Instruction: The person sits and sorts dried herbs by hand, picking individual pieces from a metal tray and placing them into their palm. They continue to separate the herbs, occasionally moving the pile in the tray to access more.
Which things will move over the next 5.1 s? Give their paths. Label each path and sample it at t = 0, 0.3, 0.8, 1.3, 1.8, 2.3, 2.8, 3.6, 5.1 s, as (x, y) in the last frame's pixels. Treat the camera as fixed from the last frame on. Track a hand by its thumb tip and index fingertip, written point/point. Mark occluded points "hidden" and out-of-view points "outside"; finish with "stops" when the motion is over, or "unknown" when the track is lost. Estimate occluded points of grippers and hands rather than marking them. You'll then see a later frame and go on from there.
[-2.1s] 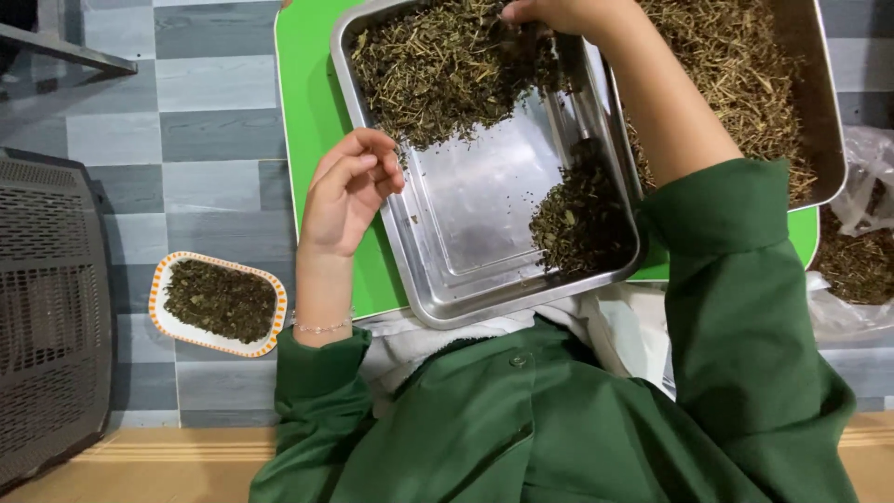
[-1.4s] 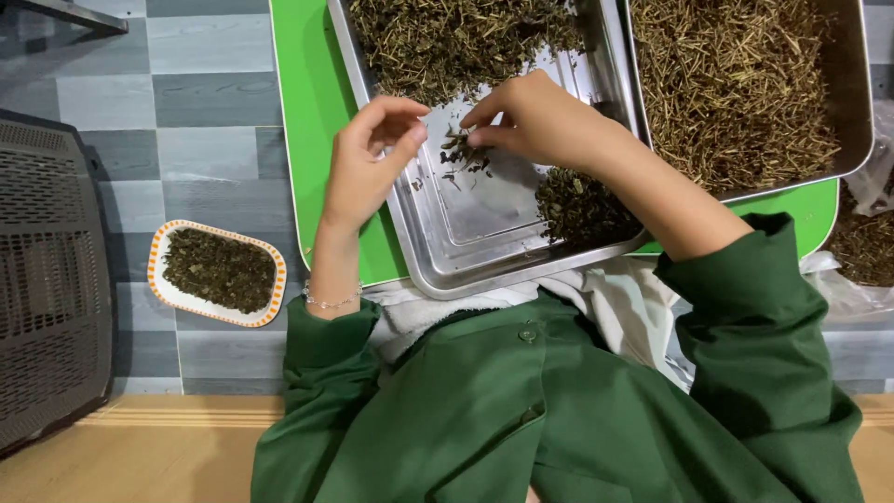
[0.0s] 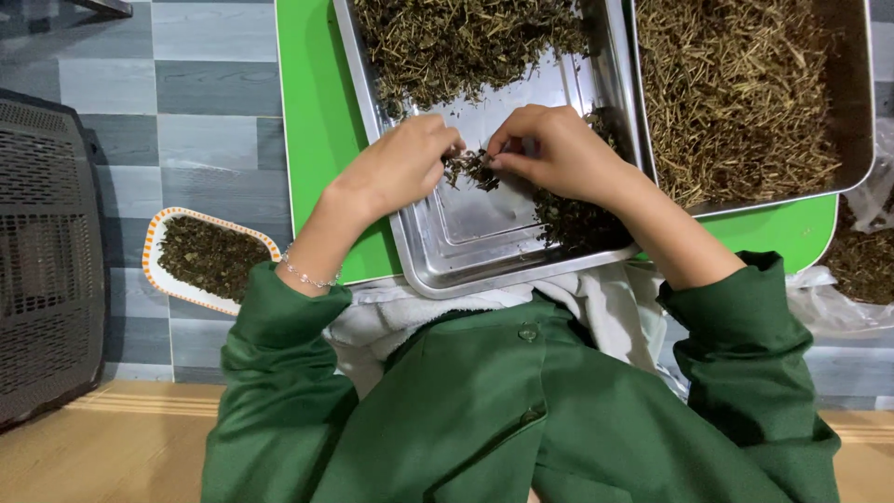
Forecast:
small bunch of dried herb stems: hidden hidden hidden hidden hidden hidden (391, 193) (402, 203) (413, 202)
left hand: (434, 156)/(459, 143) (447, 143)/(451, 110) (431, 172)/(450, 148) (503, 198)/(496, 196) (487, 150)/(464, 171) (365, 140)/(401, 114) (327, 160)/(351, 111) (358, 155)/(373, 131) (383, 148)/(419, 131)
right hand: (491, 164)/(494, 155) (502, 168)/(502, 161) (503, 177)/(489, 165) (502, 206)/(508, 187) (520, 218)/(526, 201) (469, 133)/(473, 126) (453, 186)/(448, 183) (449, 176)/(455, 172) (496, 158)/(508, 152)

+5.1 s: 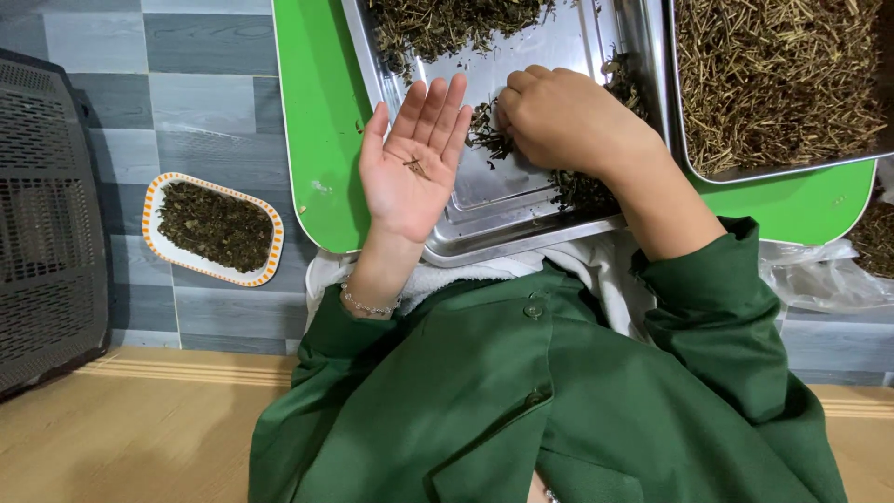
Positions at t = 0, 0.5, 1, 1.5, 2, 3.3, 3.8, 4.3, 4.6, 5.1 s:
small bunch of dried herb stems: (416, 168) (434, 171) (422, 168) (433, 171) (422, 168) (417, 164) (419, 164) (431, 162) stops
left hand: (384, 107)/(423, 87) (423, 109)/(468, 93) (398, 107)/(441, 82) (422, 111)/(463, 92) (400, 109)/(437, 86) (393, 109)/(418, 78) (394, 110)/(419, 81) (421, 108)/(458, 84) (402, 106)/(439, 81) (403, 104)/(445, 81)
right hand: (507, 120)/(521, 113) (470, 145)/(452, 141) (507, 120)/(503, 116) (470, 130)/(455, 122) (497, 144)/(488, 134) (496, 125)/(504, 124) (490, 136)/(498, 136) (461, 128)/(447, 124) (511, 130)/(506, 127) (499, 115)/(494, 114)

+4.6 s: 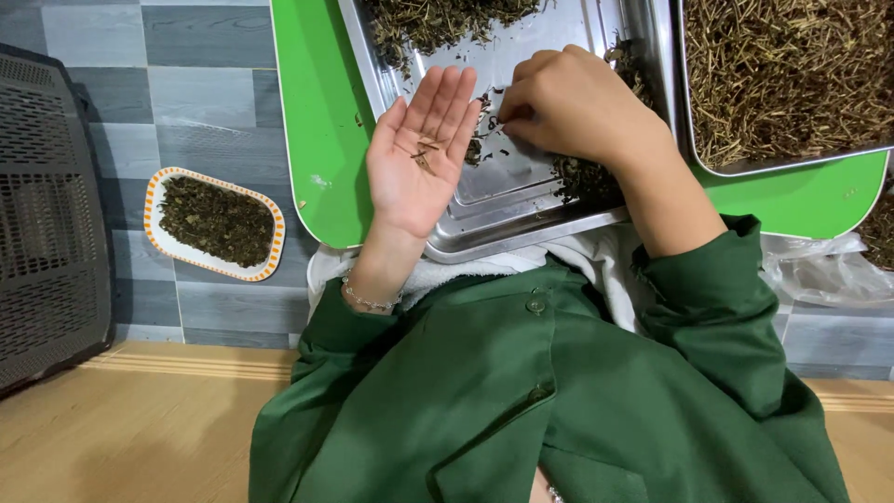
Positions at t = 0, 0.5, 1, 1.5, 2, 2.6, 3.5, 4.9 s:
left hand: (402, 101)/(439, 75) (402, 99)/(445, 75) (399, 100)/(432, 70) (398, 102)/(426, 74) (399, 102)/(428, 76) (405, 104)/(446, 74) (391, 106)/(416, 77) (421, 116)/(448, 101)
right hand: (513, 124)/(509, 121) (500, 110)/(495, 109) (492, 106)/(483, 95) (492, 102)/(506, 97) (484, 101)/(496, 104) (502, 109)/(498, 113) (490, 112)/(504, 110) (453, 136)/(437, 126)

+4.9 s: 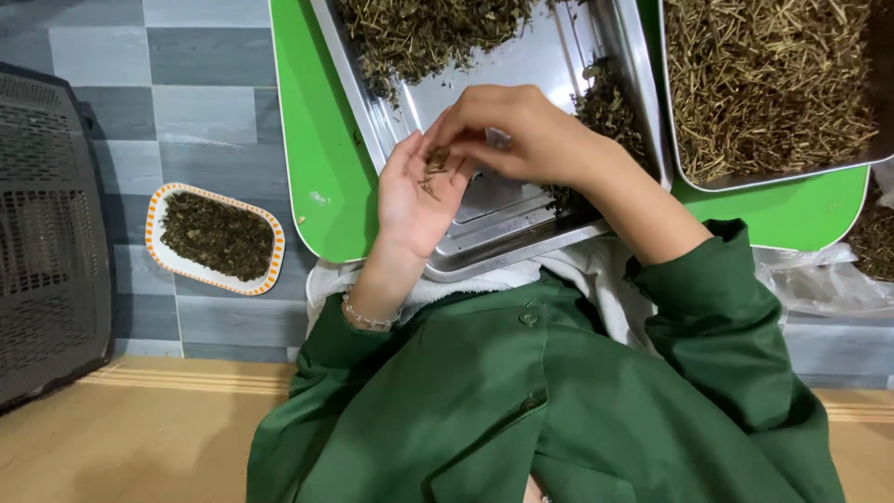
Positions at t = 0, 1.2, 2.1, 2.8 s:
small bunch of dried herb stems: (433, 170) (407, 162) stops
left hand: (418, 135)/(444, 120) (379, 128)/(396, 107) stops
right hand: (449, 156)/(433, 147) (476, 102)/(460, 98) (462, 109)/(471, 103) (461, 117)/(466, 116)

